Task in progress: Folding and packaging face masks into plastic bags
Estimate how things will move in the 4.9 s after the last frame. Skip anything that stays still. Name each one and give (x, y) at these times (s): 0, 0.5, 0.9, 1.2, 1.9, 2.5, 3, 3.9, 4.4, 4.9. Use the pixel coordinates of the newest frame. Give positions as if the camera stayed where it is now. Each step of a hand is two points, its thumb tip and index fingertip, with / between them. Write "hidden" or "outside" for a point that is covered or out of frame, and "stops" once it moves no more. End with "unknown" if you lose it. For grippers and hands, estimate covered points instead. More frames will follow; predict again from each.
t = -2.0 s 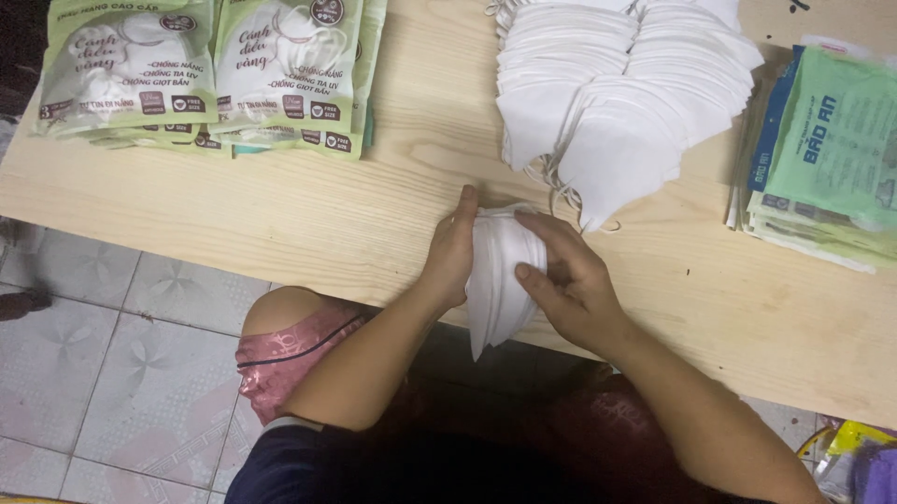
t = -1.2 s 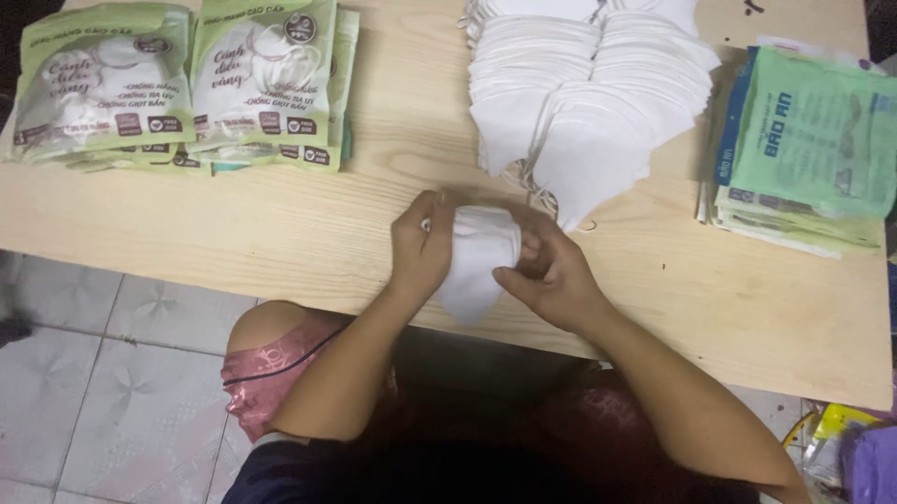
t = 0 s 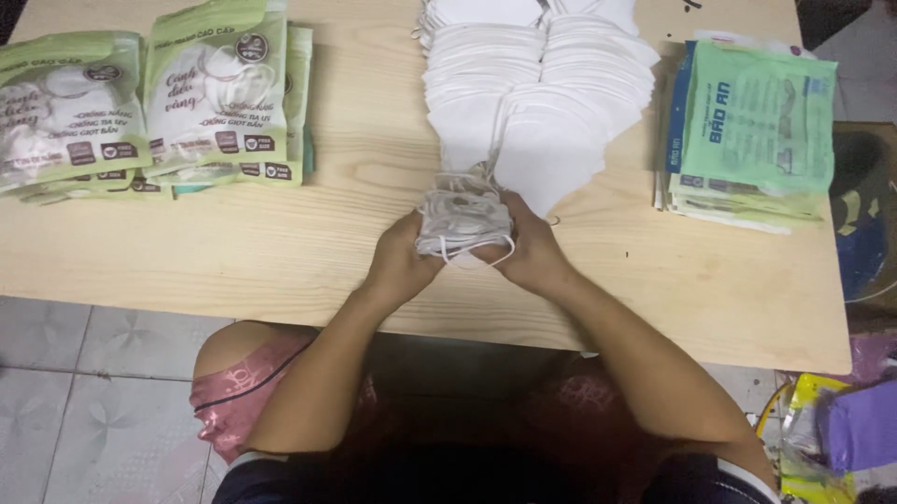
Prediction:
stack of white face masks: (465, 224) (391, 181) (387, 178) (240, 162) (449, 208) (542, 194) (476, 254) (479, 249) hidden hidden
mint green Bao An plastic bag: (754, 116) (758, 116) (769, 115) (487, 112) (441, 258) (430, 226) (380, 251) (376, 250) (419, 262) (460, 299)
left hand: (457, 249)/(446, 216) (416, 211)/(392, 169) (412, 210)/(388, 174) (298, 167)/(245, 161) (448, 258)/(427, 208) (462, 300)/(465, 253) (466, 275)/(450, 241) (439, 256)/(434, 214) (485, 293)/(489, 255) (461, 260)/(436, 226)
right hand: (471, 246)/(500, 189) (661, 144)/(679, 117) (661, 144)/(719, 119) (495, 246)/(487, 192) (528, 238)/(520, 159) (565, 203)/(582, 134) (493, 256)/(491, 210) (473, 255)/(489, 206) (456, 271)/(456, 251) (471, 267)/(468, 255)

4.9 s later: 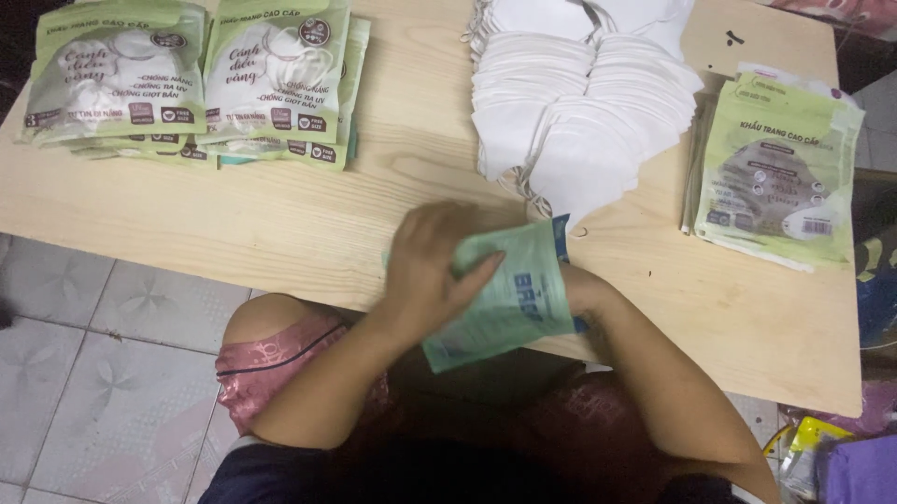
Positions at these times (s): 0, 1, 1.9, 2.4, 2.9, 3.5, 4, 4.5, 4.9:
mint green Bao An plastic bag: (491, 291) (523, 221) (516, 237) (587, 184) (517, 220) (81, 60) (89, 68) (115, 93) (115, 93)
left hand: (500, 252)/(478, 216) (449, 200)/(469, 217) (449, 201)/(456, 189) (505, 271)/(492, 193) (456, 260)/(473, 238) (58, 120)/(58, 76) (172, 151)/(172, 100) (511, 249)/(522, 229) (491, 234)/(498, 219)
right hand: (501, 263)/(499, 251) (570, 211)/(573, 189) (562, 213)/(560, 203) (637, 171)/(640, 149) (621, 205)/(581, 183) (575, 223)/(555, 206) (615, 413)/(612, 396) (620, 437)/(627, 419) (586, 202)/(592, 188)

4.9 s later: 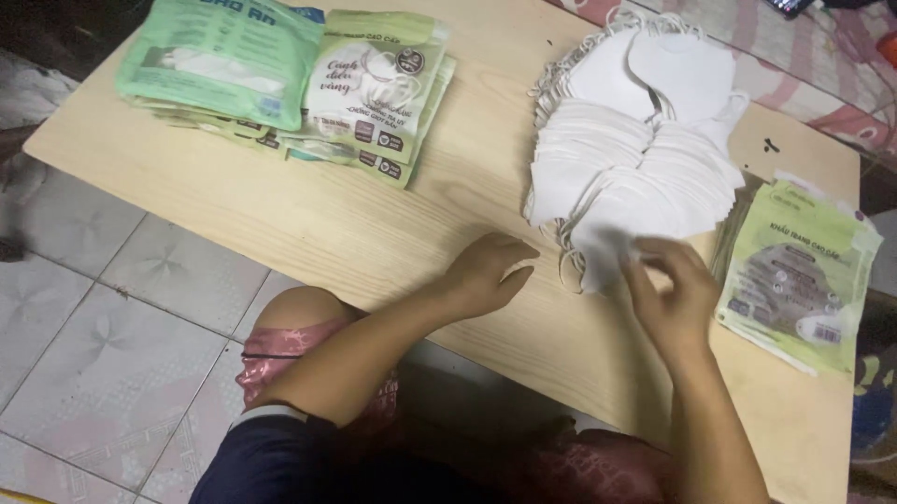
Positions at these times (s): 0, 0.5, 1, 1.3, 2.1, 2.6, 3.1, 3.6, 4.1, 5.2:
bunch of white face masks: hidden (602, 248) (551, 287) (544, 285) (537, 283) (530, 273) (539, 287) (543, 286) (540, 287) (539, 295)
left hand: (529, 268)/(537, 256) (535, 260)/(538, 247) (539, 252)/(554, 256) (534, 248)/(550, 244) (527, 244)/(538, 240) (516, 236)/(526, 231) (521, 239)/(532, 236) (538, 240)/(551, 250) (527, 239)/(543, 256) (526, 245)/(535, 254)
right hand: (625, 258)/(634, 247) (618, 250)/(637, 242) (611, 228)/(615, 221) (632, 228)/(659, 205) (626, 230)/(650, 209) (644, 227)/(664, 226) (591, 273)/(591, 250) (570, 265)/(570, 250) (568, 261)/(572, 249) (559, 269)/(560, 263)

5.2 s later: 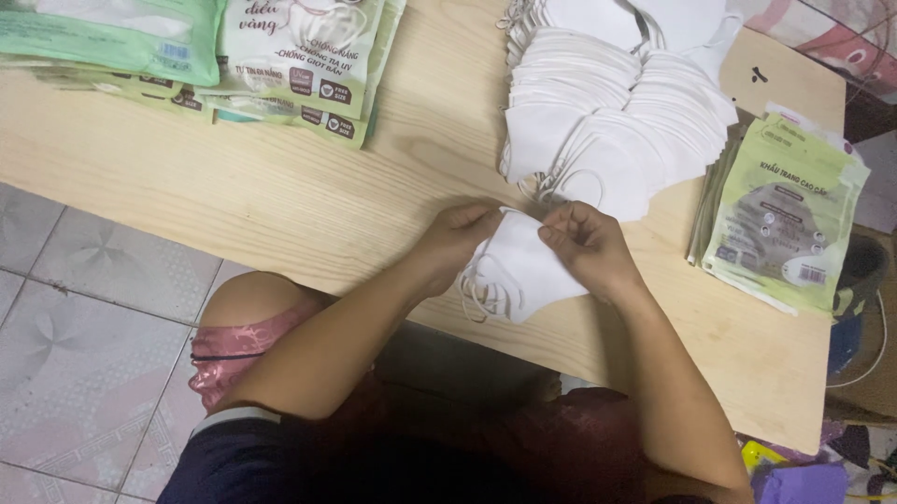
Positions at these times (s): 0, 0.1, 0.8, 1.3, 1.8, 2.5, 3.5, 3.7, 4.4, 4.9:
bunch of white face masks: (521, 263) (521, 263) (520, 252) (518, 251) (523, 252) (517, 253) (528, 243) (527, 243) (504, 245) (517, 243)
left hand: (504, 210)/(514, 219) (507, 210)/(515, 219) (496, 211)/(507, 202) (495, 208)/(506, 202) (497, 207)/(513, 201) (501, 216)/(513, 211) (492, 202)/(504, 199) (495, 199)/(511, 198) (486, 195)/(494, 194) (496, 215)/(493, 189)
right hand: (541, 232)/(543, 226) (541, 234)/(542, 227) (619, 190)/(630, 181) (651, 185)/(644, 181) (571, 220)/(574, 215) (611, 200)/(638, 170) (572, 219)/(580, 208) (567, 220)/(575, 212) (601, 207)/(613, 200) (582, 199)/(591, 197)

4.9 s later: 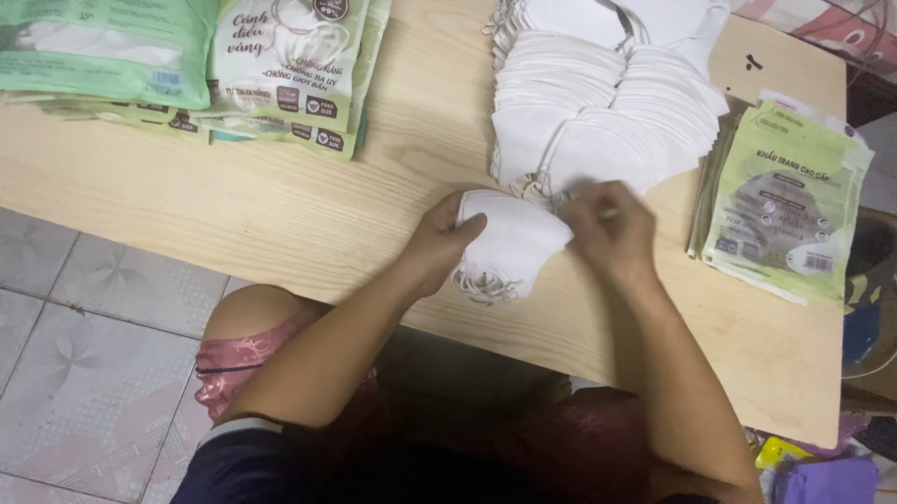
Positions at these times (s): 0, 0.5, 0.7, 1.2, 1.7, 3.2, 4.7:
left hand: (486, 217)/(484, 192) (482, 219)/(500, 206) stops
right hand: (571, 197)/(581, 194) (614, 190)/(624, 186) (609, 191)/(617, 181) (595, 199)/(613, 179) (630, 177)/(651, 171) (582, 198)/(592, 189) (618, 184)/(659, 137)

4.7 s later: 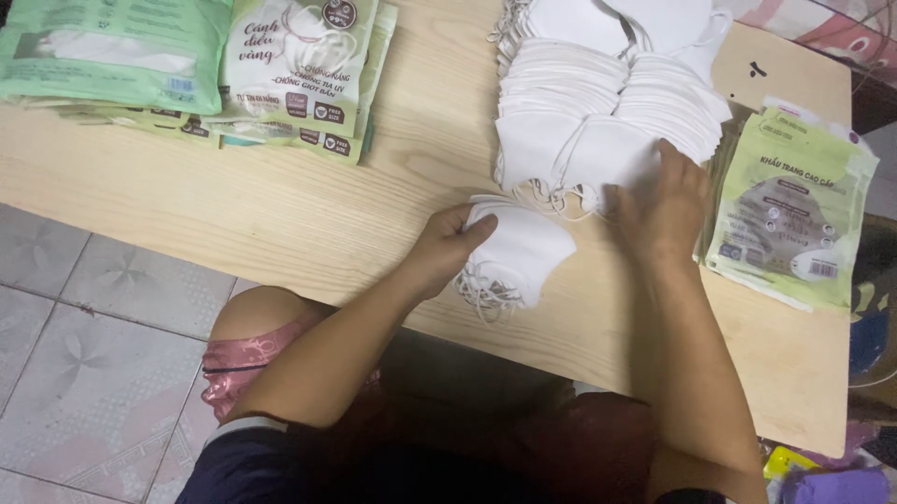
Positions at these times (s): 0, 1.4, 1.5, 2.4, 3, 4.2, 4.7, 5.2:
small stack of white face masks: hidden hidden hidden hidden (626, 175) (603, 234) (608, 236) (613, 230)
left hand: (498, 214)/(504, 216) (478, 190)/(500, 206) (490, 190)/(510, 207) (489, 203)/(503, 196) (492, 218)/(505, 209) (495, 223)/(506, 212) (494, 216)/(506, 209) (492, 215)/(513, 199)
right hand: (622, 189)/(662, 143) (555, 225)/(562, 222) (546, 231)/(555, 229) (548, 228)/(544, 231) (638, 183)/(655, 165) (626, 230)/(638, 207) (650, 222)/(658, 205) (683, 210)/(682, 204)

